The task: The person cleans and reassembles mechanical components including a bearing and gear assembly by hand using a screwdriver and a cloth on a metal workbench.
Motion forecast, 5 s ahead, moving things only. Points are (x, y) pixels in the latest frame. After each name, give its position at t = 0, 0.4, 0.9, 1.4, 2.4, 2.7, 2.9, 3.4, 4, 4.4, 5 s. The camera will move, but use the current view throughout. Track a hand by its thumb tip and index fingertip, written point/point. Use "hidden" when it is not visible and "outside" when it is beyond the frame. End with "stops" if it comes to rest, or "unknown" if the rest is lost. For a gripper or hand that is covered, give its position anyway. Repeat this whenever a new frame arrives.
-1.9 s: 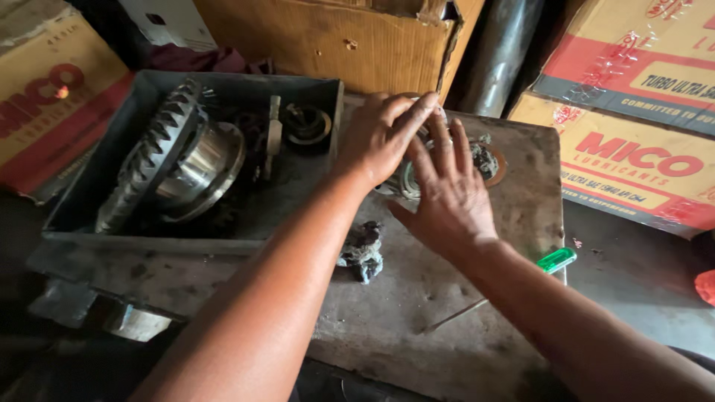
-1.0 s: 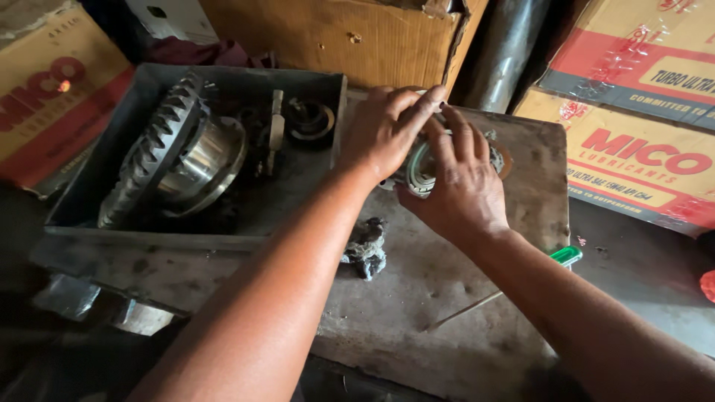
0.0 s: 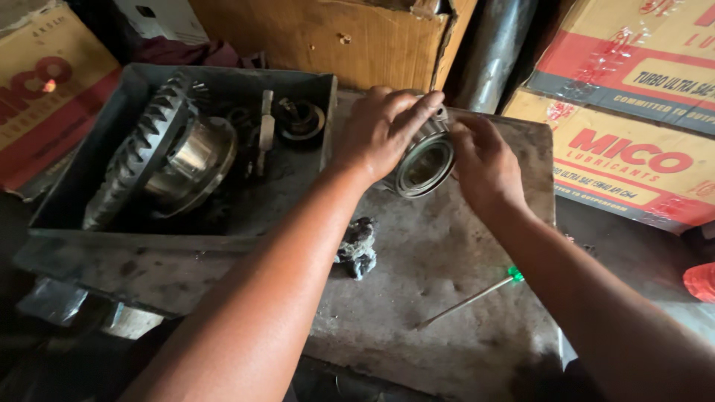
flanged metal hub with tapered roller bearing: (420, 153) (418, 145) (414, 148) (413, 153) (407, 157) (413, 154) (411, 152) (410, 150) stops
left hand: (436, 103)/(421, 107) (418, 93)/(416, 98) (413, 110)/(416, 93) (420, 107)/(386, 104) (408, 104)/(383, 91) (417, 110)/(381, 101) (410, 104)/(382, 101) (404, 102)/(379, 101) (411, 105)/(374, 98) (408, 98)/(377, 97) (407, 99)/(382, 101)
right hand: (454, 131)/(457, 121) (444, 145)/(459, 137) (429, 151)/(426, 112) (444, 154)/(443, 139) (387, 197)/(401, 123) (420, 150)/(441, 128) (453, 142)/(461, 139) (411, 156)/(447, 126) (422, 135)/(420, 129) (388, 195)/(403, 112) (390, 189)/(407, 112)

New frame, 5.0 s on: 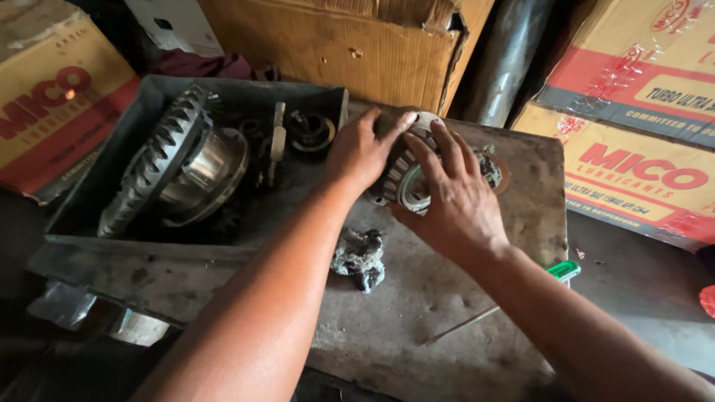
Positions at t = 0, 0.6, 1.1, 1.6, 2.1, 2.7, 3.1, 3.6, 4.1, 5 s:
right hand: (394, 206)/(412, 131) (477, 151)/(492, 163) (478, 116)/(487, 101) (395, 200)/(445, 135) (392, 215)/(415, 124) (403, 209)/(434, 129) (408, 176)/(448, 135) (397, 214)/(427, 128) (394, 204)/(431, 125) (395, 213)/(417, 141)

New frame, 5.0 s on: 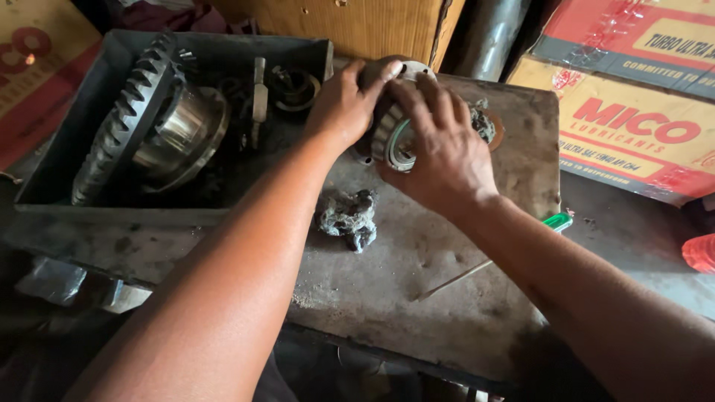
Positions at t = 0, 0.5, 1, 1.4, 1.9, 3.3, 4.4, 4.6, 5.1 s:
right hand: (383, 163)/(406, 82) (378, 161)/(413, 64) (384, 148)/(417, 71) (425, 97)/(439, 108) (384, 149)/(416, 72) (381, 162)/(426, 74) (383, 156)/(420, 74) (384, 166)/(417, 76) (445, 97)/(447, 111)

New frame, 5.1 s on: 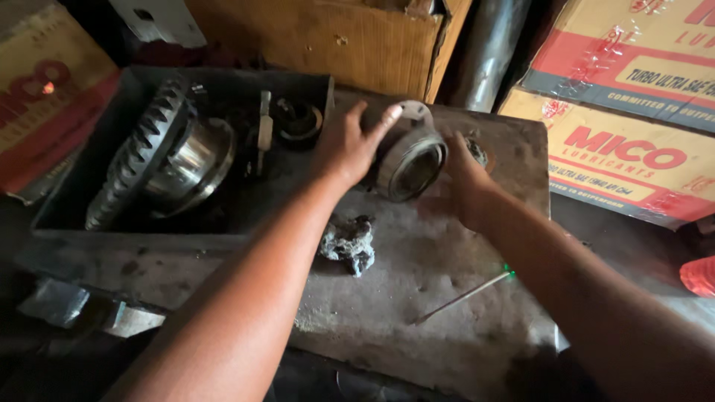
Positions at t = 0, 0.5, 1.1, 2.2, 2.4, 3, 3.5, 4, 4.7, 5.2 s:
left hand: (399, 110)/(365, 102) (402, 108)/(368, 96) (385, 99)/(366, 103) (391, 103)/(373, 102) (390, 103)/(371, 104) (392, 102)/(373, 104) (390, 103)/(373, 107) (392, 100)/(372, 103) (393, 103)/(373, 105) (404, 115)/(374, 104)
right hand: (439, 136)/(442, 146) (389, 161)/(429, 114) (377, 190)/(423, 109) (378, 189)/(416, 116) (373, 186)/(429, 106) (377, 187)/(415, 116) (378, 185)/(404, 119) (378, 193)/(400, 119) (385, 201)/(389, 133) (471, 105)/(459, 124)

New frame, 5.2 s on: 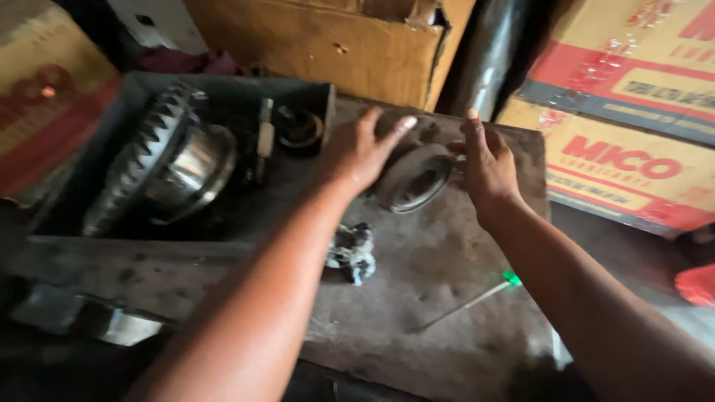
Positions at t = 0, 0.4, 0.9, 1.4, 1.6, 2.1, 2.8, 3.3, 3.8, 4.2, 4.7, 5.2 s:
flanged metal hub with tapered roller bearing: (413, 168) (406, 159) (405, 157) (403, 155) (402, 156) (401, 156) (408, 165) (408, 162) (404, 160) stops
left hand: (408, 125)/(377, 114) (402, 114)/(375, 111) (398, 112)/(378, 115) (395, 112)/(375, 115) (394, 112)/(376, 116) (396, 112)/(374, 112) (411, 123)/(377, 105) (405, 116)/(371, 109) (399, 114)/(367, 104) (395, 116)/(379, 109) (383, 119)/(380, 100) (395, 127)/(383, 129)
right hand: (473, 116)/(461, 134) (412, 146)/(434, 128) (383, 180)/(419, 124) (380, 196)/(421, 126) (379, 194)/(420, 125) (383, 193)/(407, 127) (435, 124)/(435, 132) (395, 159)/(434, 130) (386, 170)/(414, 125) (385, 168)/(404, 123) (382, 165)/(403, 127) (386, 153)/(402, 118)

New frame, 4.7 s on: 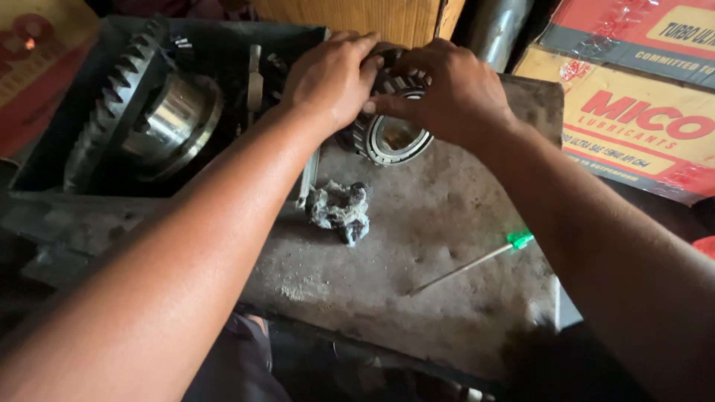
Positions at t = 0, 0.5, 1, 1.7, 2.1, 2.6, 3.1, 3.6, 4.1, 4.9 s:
flanged metal hub with tapered roller bearing: (393, 112) (393, 110) (389, 106) (389, 103) (394, 99) (397, 97) (396, 97) (393, 99) (400, 102) (390, 114)
left hand: (377, 60)/(374, 37) (389, 68)/(376, 71) (400, 59)/(367, 69) (397, 56)/(369, 63) (397, 73)/(368, 73) (394, 89)/(374, 68) (398, 85)/(372, 66) (396, 86)/(369, 70) (394, 97)/(372, 72) (388, 113)/(364, 79)
right hand: (372, 112)/(398, 67) (378, 99)/(397, 57) (383, 88)/(393, 47) (383, 89)/(392, 48) (404, 98)/(408, 64) (402, 96)/(414, 59) (403, 91)/(413, 57) (397, 95)/(407, 64) (402, 96)/(414, 56) (402, 102)/(405, 68)

